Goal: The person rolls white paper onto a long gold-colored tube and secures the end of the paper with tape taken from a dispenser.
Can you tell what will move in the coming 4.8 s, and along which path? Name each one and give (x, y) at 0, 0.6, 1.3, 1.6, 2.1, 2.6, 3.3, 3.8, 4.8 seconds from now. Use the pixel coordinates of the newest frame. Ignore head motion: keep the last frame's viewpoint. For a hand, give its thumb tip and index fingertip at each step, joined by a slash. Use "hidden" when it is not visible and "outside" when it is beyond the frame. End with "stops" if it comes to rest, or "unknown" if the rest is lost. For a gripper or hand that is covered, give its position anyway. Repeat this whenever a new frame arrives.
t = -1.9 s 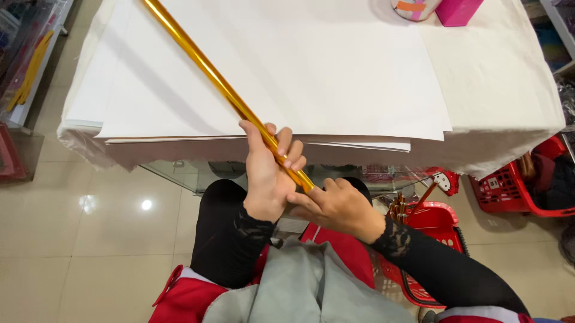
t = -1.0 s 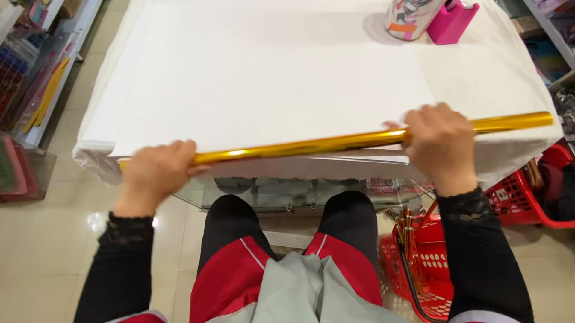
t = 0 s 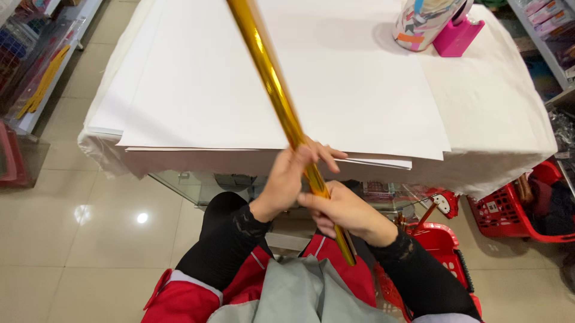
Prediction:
rolled gold foil tube: (283, 108) (294, 105) (260, 92) (255, 91) (252, 89) (241, 95) (212, 100) (216, 104) (220, 103)
left hand: (302, 144)/(317, 164) (321, 139)/(329, 157) (291, 110)/(290, 125) (286, 112)/(289, 122) (288, 115)/(291, 124) (285, 116)/(290, 126) (258, 114)/(266, 124) (260, 121)/(265, 132) (250, 118)/(265, 137)
right hand: (296, 198)/(322, 217) (305, 177)/(315, 200) (311, 239)/(334, 233) (333, 220)/(325, 224) (333, 218)/(325, 214) (340, 198)/(344, 219) (329, 212)/(332, 195) (306, 228)/(333, 205) (307, 206)/(312, 241)

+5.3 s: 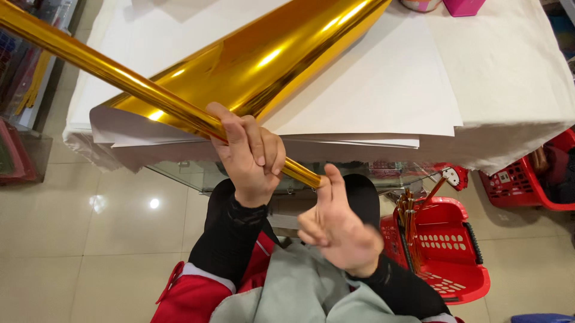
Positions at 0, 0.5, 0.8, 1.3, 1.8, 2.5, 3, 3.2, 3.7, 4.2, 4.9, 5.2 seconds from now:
rolled gold foil tube: (166, 101) (181, 106) (166, 118) (189, 91) (202, 85) (190, 92) (179, 87) (202, 89) (181, 87) (194, 92) (199, 98) (156, 109)
left hand: (231, 122)/(239, 127) (225, 117)/(237, 127) (217, 125)/(229, 133) (232, 116)/(261, 135) (229, 98)/(253, 132) (248, 119)/(273, 145) (233, 119)/(262, 149) (230, 104)/(258, 139) (234, 127)/(268, 133) (230, 126)/(261, 139) (234, 123)/(261, 153) (226, 138)/(258, 160)
right hand: (359, 231)/(321, 166) (334, 178)/(304, 226) (301, 198)/(311, 208) (322, 253)/(329, 182) (320, 182)/(307, 192) (301, 244)/(318, 206) (306, 257)/(313, 228) (319, 197)/(318, 202) (328, 185)/(356, 188) (305, 214)/(301, 205) (321, 192)/(303, 206) (295, 221)/(315, 218)

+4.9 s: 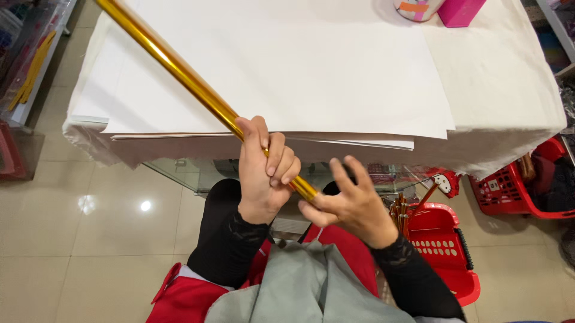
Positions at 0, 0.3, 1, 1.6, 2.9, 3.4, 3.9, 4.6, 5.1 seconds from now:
rolled gold foil tube: (205, 94) (163, 103) (189, 96) (170, 105) (265, 116) (273, 48) (296, 57) (263, 78) (254, 77)
left hand: (238, 118)/(264, 149) (231, 132)/(261, 155) (239, 123)/(263, 145) (246, 128)/(265, 162) (143, 70)/(108, 100) (292, 128)/(289, 90) (319, 115)/(331, 110) (271, 89)/(279, 86) (267, 91)/(274, 89)
right hand: (319, 191)/(302, 202) (293, 218)/(314, 215) (308, 218)/(317, 215) (303, 265)/(311, 209) (445, 143)/(456, 150) (378, 158)/(391, 165) (334, 167)/(349, 164) (371, 232)/(371, 221) (359, 205)/(374, 201)

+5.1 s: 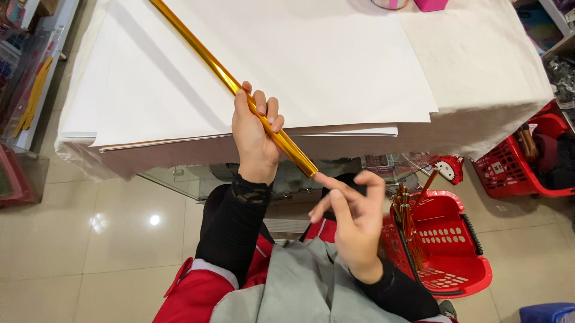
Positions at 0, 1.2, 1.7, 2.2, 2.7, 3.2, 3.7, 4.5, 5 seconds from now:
rolled gold foil tube: (225, 76) (244, 75) (227, 81) (216, 84) (209, 85) (240, 81) (193, 89) (202, 85) (226, 86)
left hand: (243, 90)/(250, 88) (260, 115)/(288, 131) (247, 114)/(264, 132) (240, 118)/(268, 139) (240, 122)/(269, 142) (250, 120)/(280, 126) (231, 134)/(272, 139) (237, 121)/(271, 131) (246, 121)/(279, 141)
right hand: (338, 192)/(353, 187) (292, 158)/(290, 144) (322, 190)/(310, 187) (318, 178)/(309, 172) (318, 178)/(312, 175) (320, 180)/(315, 182) (321, 205)/(299, 168) (302, 226)/(304, 169) (278, 253)/(322, 169)

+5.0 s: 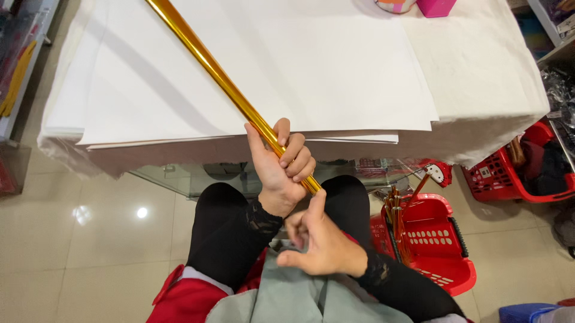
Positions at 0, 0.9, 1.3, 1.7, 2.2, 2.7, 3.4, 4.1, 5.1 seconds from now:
rolled gold foil tube: (226, 86) (200, 86) (182, 94) (169, 96) (181, 89) (239, 84) (168, 92) (192, 91) (197, 90)
left hand: (245, 123)/(280, 145) (229, 126)/(271, 151) (232, 135)/(271, 158) (220, 136)/(261, 143) (225, 131)/(270, 152) (245, 118)/(279, 147) (205, 123)/(247, 147) (220, 125)/(257, 152) (218, 123)/(251, 148)
right hand: (275, 260)/(323, 176) (356, 216)/(296, 176) (290, 263)/(309, 200) (307, 208)/(311, 184) (318, 239)/(292, 181) (304, 191)/(312, 194) (357, 216)/(330, 192) (316, 285)/(300, 203) (311, 306)/(298, 200)

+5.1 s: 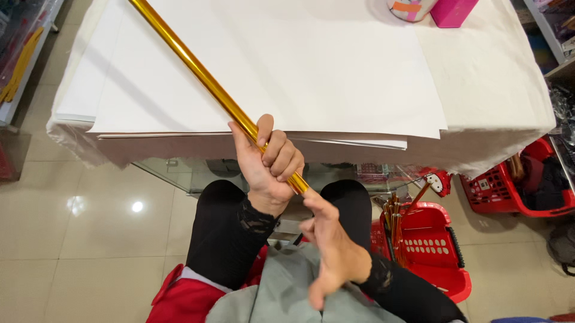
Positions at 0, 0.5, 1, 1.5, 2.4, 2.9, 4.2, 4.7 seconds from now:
rolled gold foil tube: (214, 87) (206, 87) (200, 93) (184, 81) (211, 84) (214, 88) (353, 146) (318, 139)
left hand: (232, 120)/(263, 147) (252, 112)/(267, 145) (224, 130)/(265, 155) (242, 116)/(261, 145) (244, 111)/(260, 144) (238, 118)/(265, 152) (176, 153)/(153, 158) (142, 76)/(118, 97)
right hand: (317, 307)/(306, 201) (302, 257)/(320, 179) (312, 290)/(320, 185) (311, 242)/(346, 150) (322, 248)/(341, 150) (313, 272)/(345, 185) (437, 119)/(468, 151) (470, 155)/(457, 166)

